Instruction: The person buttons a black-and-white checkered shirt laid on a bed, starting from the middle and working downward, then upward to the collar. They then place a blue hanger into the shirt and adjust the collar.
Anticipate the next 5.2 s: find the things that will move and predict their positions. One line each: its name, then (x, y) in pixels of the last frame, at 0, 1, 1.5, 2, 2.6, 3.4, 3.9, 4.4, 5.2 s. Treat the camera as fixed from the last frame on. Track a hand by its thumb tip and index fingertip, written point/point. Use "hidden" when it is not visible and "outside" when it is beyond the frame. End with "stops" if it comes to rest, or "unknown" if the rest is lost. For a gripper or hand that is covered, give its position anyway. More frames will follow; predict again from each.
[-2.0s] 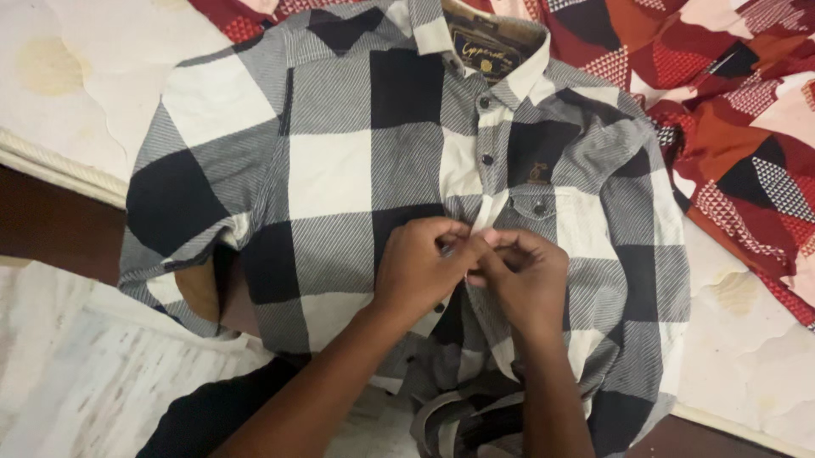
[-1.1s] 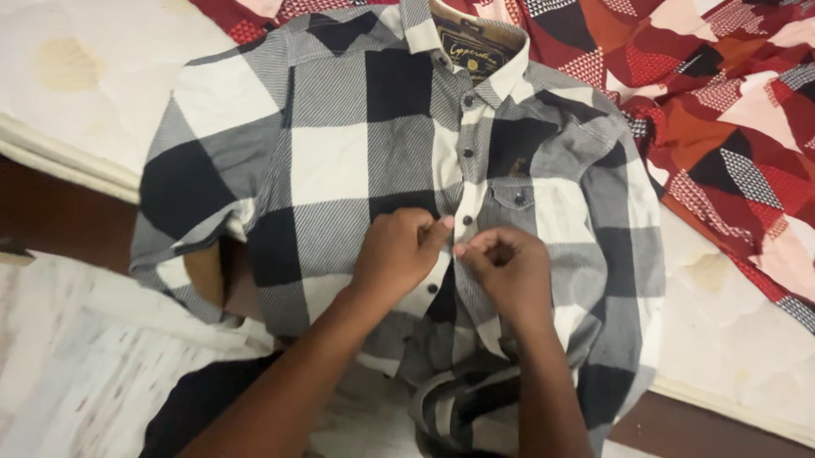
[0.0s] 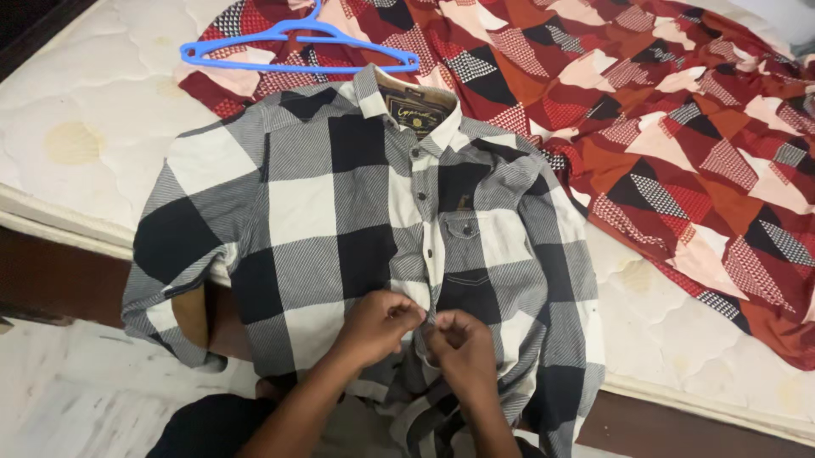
left hand: (421, 314)/(419, 319) (420, 318)/(418, 319) (424, 312)/(424, 316) (425, 310)/(425, 316) (422, 310)/(419, 311) (421, 304)/(419, 309) (425, 298)/(419, 310) (422, 298)/(414, 308) (360, 246)/(330, 226)
right hand: (428, 328)/(429, 329) (426, 330)/(425, 325) (427, 322)/(428, 324) (431, 322)/(431, 321) (427, 317)/(426, 321) (428, 315)/(425, 314) (427, 312)/(421, 314) (428, 310)/(422, 311) (464, 289)/(477, 281)

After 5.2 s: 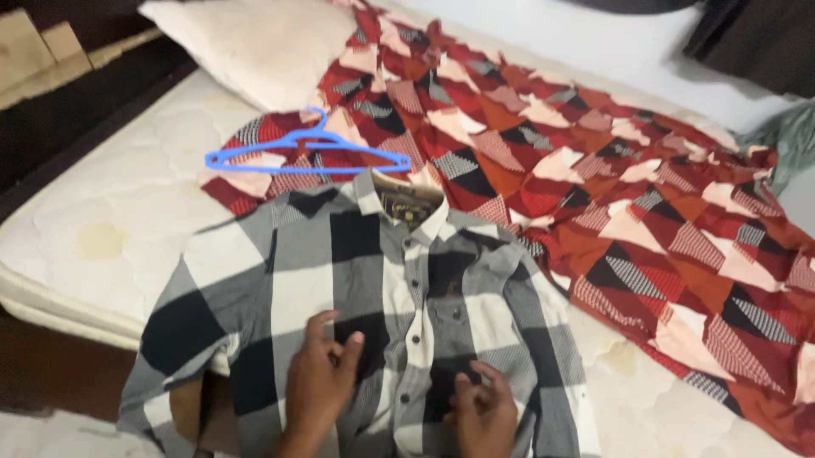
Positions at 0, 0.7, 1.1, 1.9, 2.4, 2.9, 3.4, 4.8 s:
black-and-white checkered shirt: (390, 346) (395, 340) (413, 240) (378, 240) (377, 239) (381, 242) stops
left hand: (358, 335)/(332, 315) (296, 222)/(290, 231) (302, 95)/(235, 34) (368, 326)/(356, 298) (368, 310)/(367, 305) (379, 357)/(349, 363) (361, 344)/(356, 347) (377, 381)/(378, 378)
right hand: (459, 375)/(471, 365) (510, 261)/(514, 265) (560, 156)/(588, 137) (400, 349)/(414, 330) (429, 343)/(423, 330) (393, 382)/(407, 349) (470, 387)/(461, 334) (436, 421)/(446, 413)

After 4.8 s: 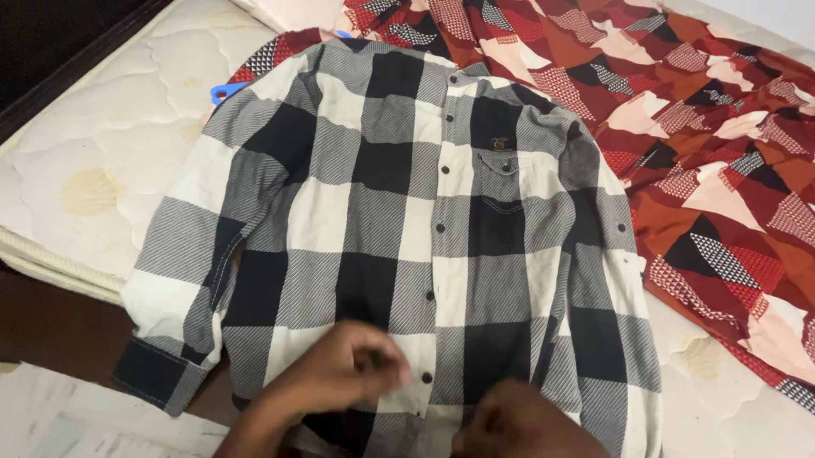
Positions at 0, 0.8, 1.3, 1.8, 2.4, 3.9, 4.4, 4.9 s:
left hand: (406, 376)/(406, 368) (422, 298)/(423, 289) (427, 298)/(424, 302) (428, 301)/(434, 306) (429, 299)/(435, 306) (432, 297)/(433, 306) stops
right hand: (473, 419)/(483, 409) (431, 300)/(435, 295) (456, 301)/(448, 304) (449, 313)/(442, 307) (443, 316)/(434, 311) (450, 316)/(442, 310) (441, 304)/(439, 306) (446, 305)/(441, 302)

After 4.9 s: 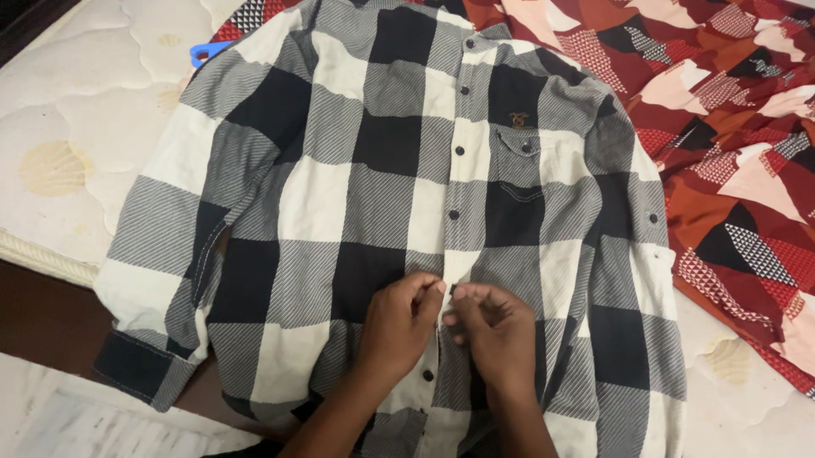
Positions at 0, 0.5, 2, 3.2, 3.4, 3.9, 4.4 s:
left hand: (442, 285)/(441, 290) (436, 332)/(424, 340) (445, 366)/(436, 371) (446, 360)/(443, 365) (447, 359)/(443, 364) (447, 355)/(443, 360) (441, 355)/(444, 359)
right hand: (458, 295)/(453, 292) (440, 330)/(445, 333) (457, 373)/(459, 365) (457, 364)/(460, 367) (457, 363)/(455, 366) (467, 363)/(455, 362) (454, 366)/(450, 366)

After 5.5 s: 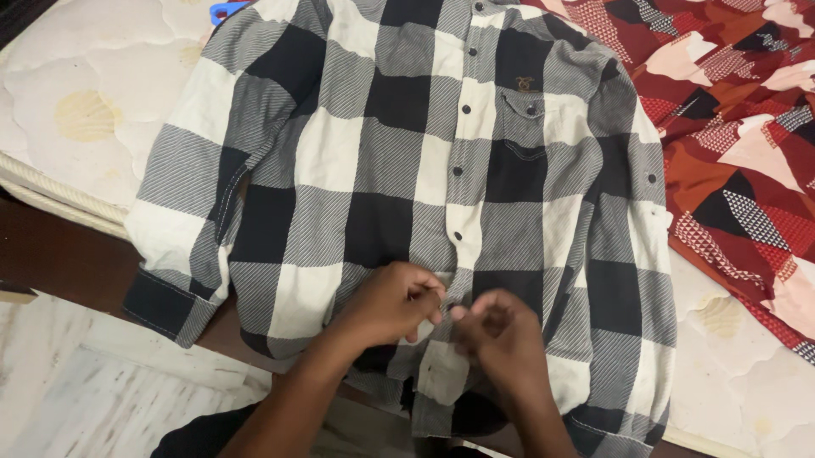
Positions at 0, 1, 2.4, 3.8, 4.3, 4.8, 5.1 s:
black-and-white checkered shirt: hidden hidden hidden hidden hidden (419, 209) (350, 120)
left hand: (440, 299)/(442, 302) (451, 350)/(435, 348) (348, 336)/(327, 315) (262, 307)/(260, 277) (438, 244)/(420, 208) (444, 329)/(428, 320) (416, 224)/(393, 221)
right hand: (451, 315)/(462, 323) (485, 358)/(492, 332) (559, 414)/(562, 407) (540, 331)/(552, 321) (472, 254)/(477, 245) (475, 236)/(479, 233) (446, 243)/(461, 238)

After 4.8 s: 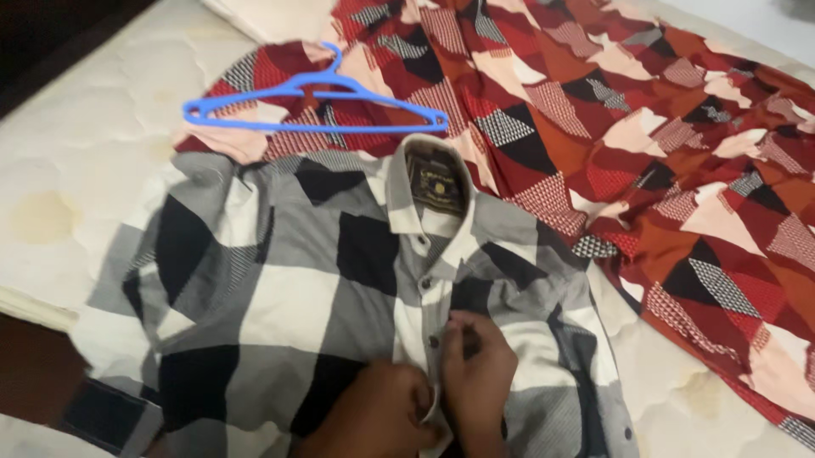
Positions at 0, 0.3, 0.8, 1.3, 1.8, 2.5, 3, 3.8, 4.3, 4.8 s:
black-and-white checkered shirt: (395, 401) (331, 425) (259, 450) outside hidden outside hidden (358, 399) hidden hidden
left hand: (431, 425)/(414, 416) (396, 319)/(374, 316) (358, 303)/(343, 300) (316, 285)/(306, 290) (300, 267)/(284, 269) (361, 441)/(358, 437) outside (325, 180)/(314, 145) outside unknown
right hand: (454, 325)/(458, 320) (426, 334)/(441, 327) (438, 348)/(437, 341) (460, 344)/(487, 325) (501, 336)/(519, 334) outside/(446, 443) outside (488, 232)/(498, 192) (728, 97)/(715, 98) unknown

